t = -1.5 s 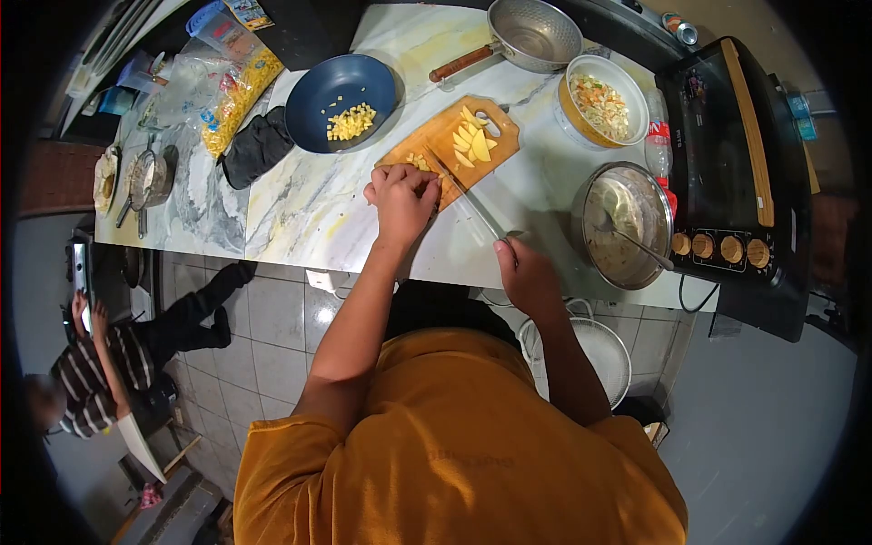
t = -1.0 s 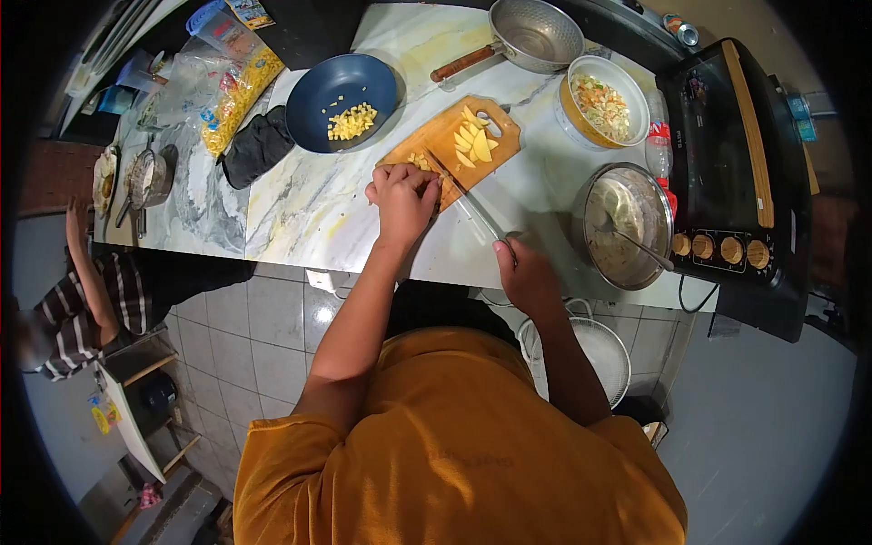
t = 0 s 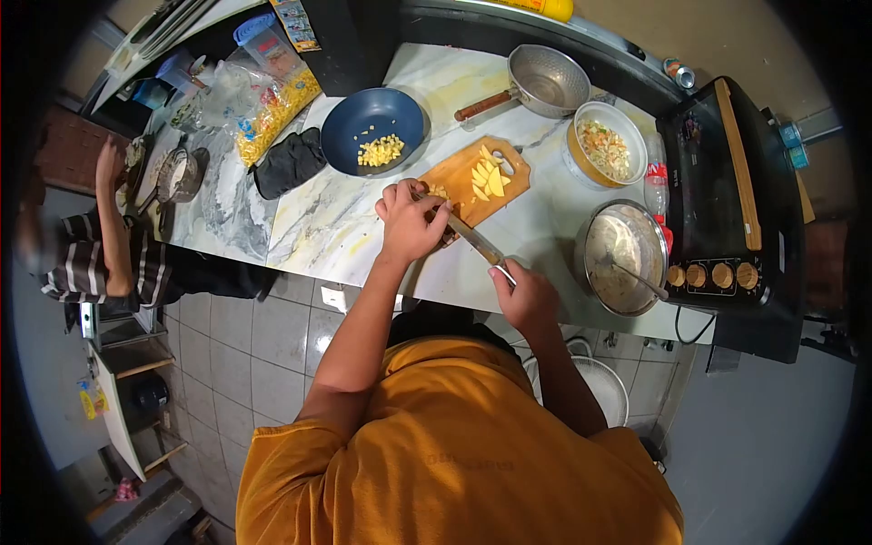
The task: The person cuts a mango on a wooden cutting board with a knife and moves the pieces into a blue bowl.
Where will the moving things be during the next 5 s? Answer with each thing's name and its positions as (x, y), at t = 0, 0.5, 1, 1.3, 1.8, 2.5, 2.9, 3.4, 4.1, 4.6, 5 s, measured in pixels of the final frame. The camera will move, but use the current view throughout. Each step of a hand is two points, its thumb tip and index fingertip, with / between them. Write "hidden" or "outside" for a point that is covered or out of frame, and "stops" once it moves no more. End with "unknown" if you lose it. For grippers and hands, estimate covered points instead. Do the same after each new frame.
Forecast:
long kitchen knife: (473, 238) (479, 236) (509, 231) (507, 231) (481, 231) (481, 232) (482, 231) (484, 231) (482, 228) stops
left hand: (446, 210)/(441, 204) (441, 195)/(432, 191) (435, 202)/(432, 198) (431, 204)/(427, 199) (428, 220)/(421, 202) (422, 219)/(416, 201) (438, 219)/(423, 214) (429, 222)/(418, 215) (422, 215)/(414, 209) (441, 220)/(435, 212) (433, 219)/(427, 213)
right hand: (494, 271)/(505, 273) (501, 270)/(510, 272) (529, 266)/(534, 269) (530, 268)/(534, 273) (504, 267)/(508, 274) (502, 269)/(507, 279) unknown

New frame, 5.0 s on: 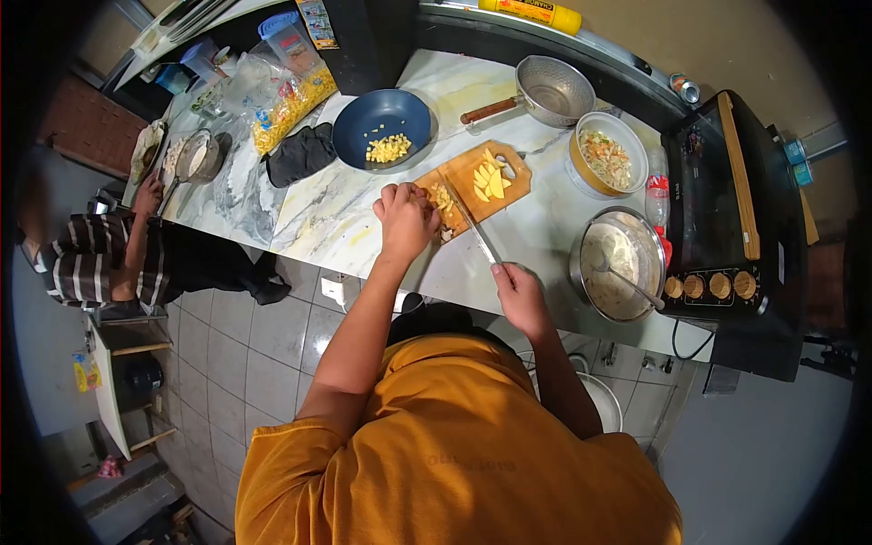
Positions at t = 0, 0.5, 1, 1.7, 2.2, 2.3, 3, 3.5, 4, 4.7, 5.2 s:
bunch of thin mango strips: (428, 201) (427, 201) (423, 203) (448, 197) (459, 196) stops
left hand: (433, 215)/(428, 209) (418, 210)/(413, 206) (416, 210)/(411, 206) (439, 205)/(433, 199) (455, 207)/(448, 197) stops
right hand: (494, 268)/(498, 281) (486, 269)/(491, 279) (484, 266)/(489, 273) (492, 263)/(496, 266) (496, 261)/(501, 261) (499, 258)/(500, 260) (499, 258)/(499, 266) (502, 256)/(502, 267) (497, 259)/(497, 271) (492, 259)/(493, 271) (482, 261)/(479, 270)

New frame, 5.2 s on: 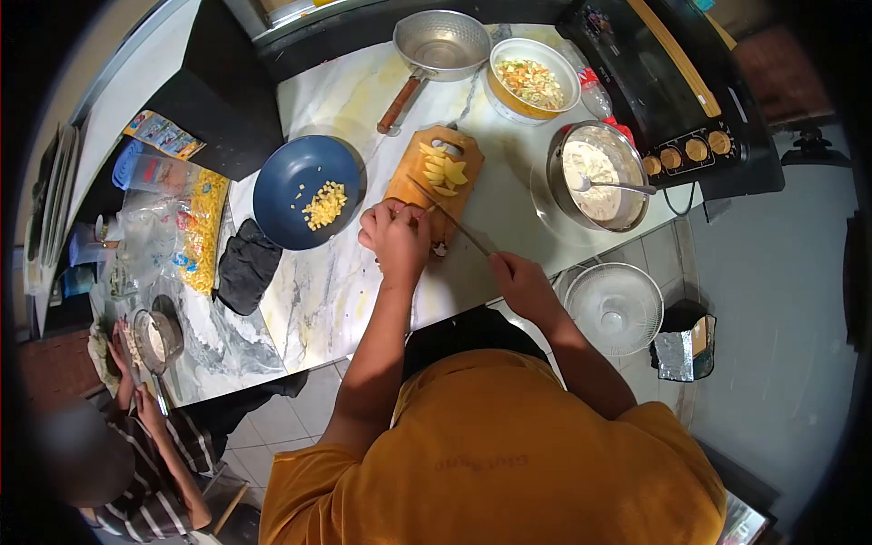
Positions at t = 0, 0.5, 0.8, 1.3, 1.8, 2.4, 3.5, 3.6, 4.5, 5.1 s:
right hand: (493, 257)/(490, 263) (498, 267)/(495, 271) (497, 260)/(495, 265) (500, 259)/(496, 263) (501, 260)/(500, 265) (508, 260)/(505, 263) (509, 263)/(506, 266) (513, 265)/(510, 269) (509, 260)/(507, 263) (513, 243)/(519, 252)

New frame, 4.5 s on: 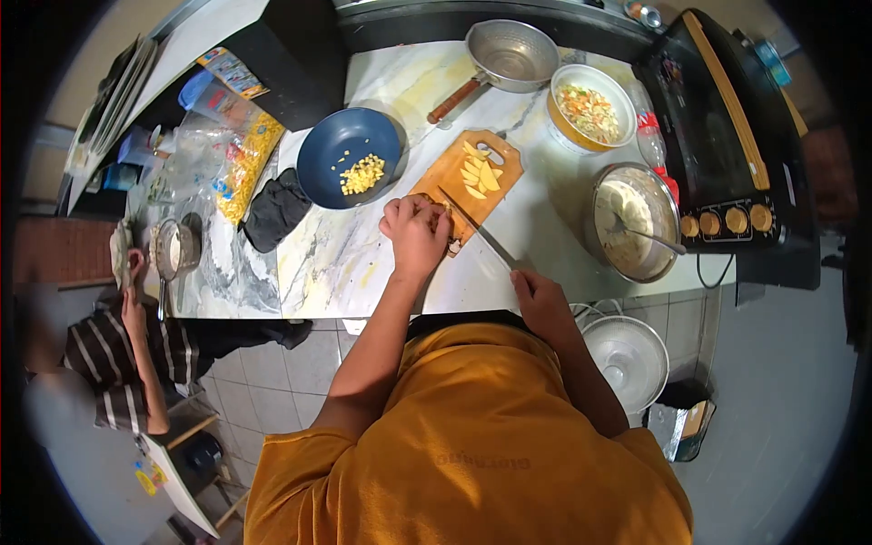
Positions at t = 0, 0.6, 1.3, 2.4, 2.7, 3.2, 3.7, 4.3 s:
long kitchen knife: (481, 230) (484, 224) (485, 223) (481, 218) (476, 217) (490, 211) (494, 221) (490, 223)
left hand: (443, 217)/(440, 215) (449, 214)/(440, 203) (449, 214)/(442, 210) (414, 228)/(410, 217) (417, 227)/(411, 221) (440, 212)/(438, 205) (460, 217)/(453, 210) (456, 216)/(453, 210)
right hand: (515, 274)/(515, 278) (524, 259)/(530, 271) (525, 256)/(530, 268) (517, 248)/(523, 263) (514, 247)/(520, 262) (524, 249)/(529, 265) (527, 260)/(528, 271) (523, 267)/(522, 270)

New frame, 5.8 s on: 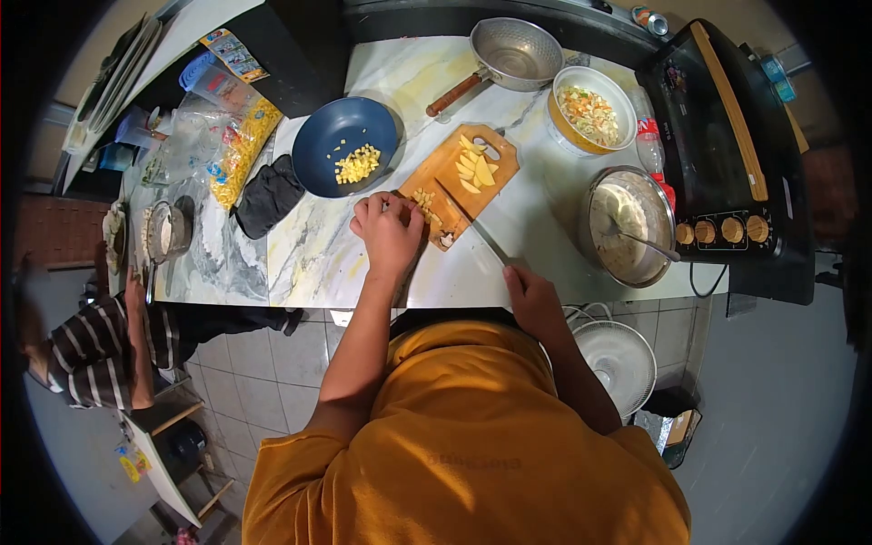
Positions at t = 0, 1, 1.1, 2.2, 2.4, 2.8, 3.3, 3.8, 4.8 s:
long kitchen knife: (476, 226) (511, 207) (518, 207) (501, 201) (483, 216) (486, 205) (476, 206) (468, 205) (469, 207)
yellow mango slice: (469, 187) hidden hidden (453, 177) (448, 190) (452, 196) stops
left hand: (415, 213)/(410, 209) (470, 178)/(463, 170) (484, 174)/(472, 165) (438, 173)/(429, 173) (437, 186)/(429, 189) (444, 192)/(435, 188) (448, 206)/(440, 189) (444, 193)/(435, 192) (444, 192)/(432, 189)
right hand: (509, 270)/(508, 276) (535, 265)/(532, 259) (539, 268)/(536, 264) (532, 256)/(523, 264) (513, 260)/(511, 270) (513, 246)/(512, 255) (504, 245)/(503, 255) (491, 249)/(495, 261) (488, 250)/(496, 264)

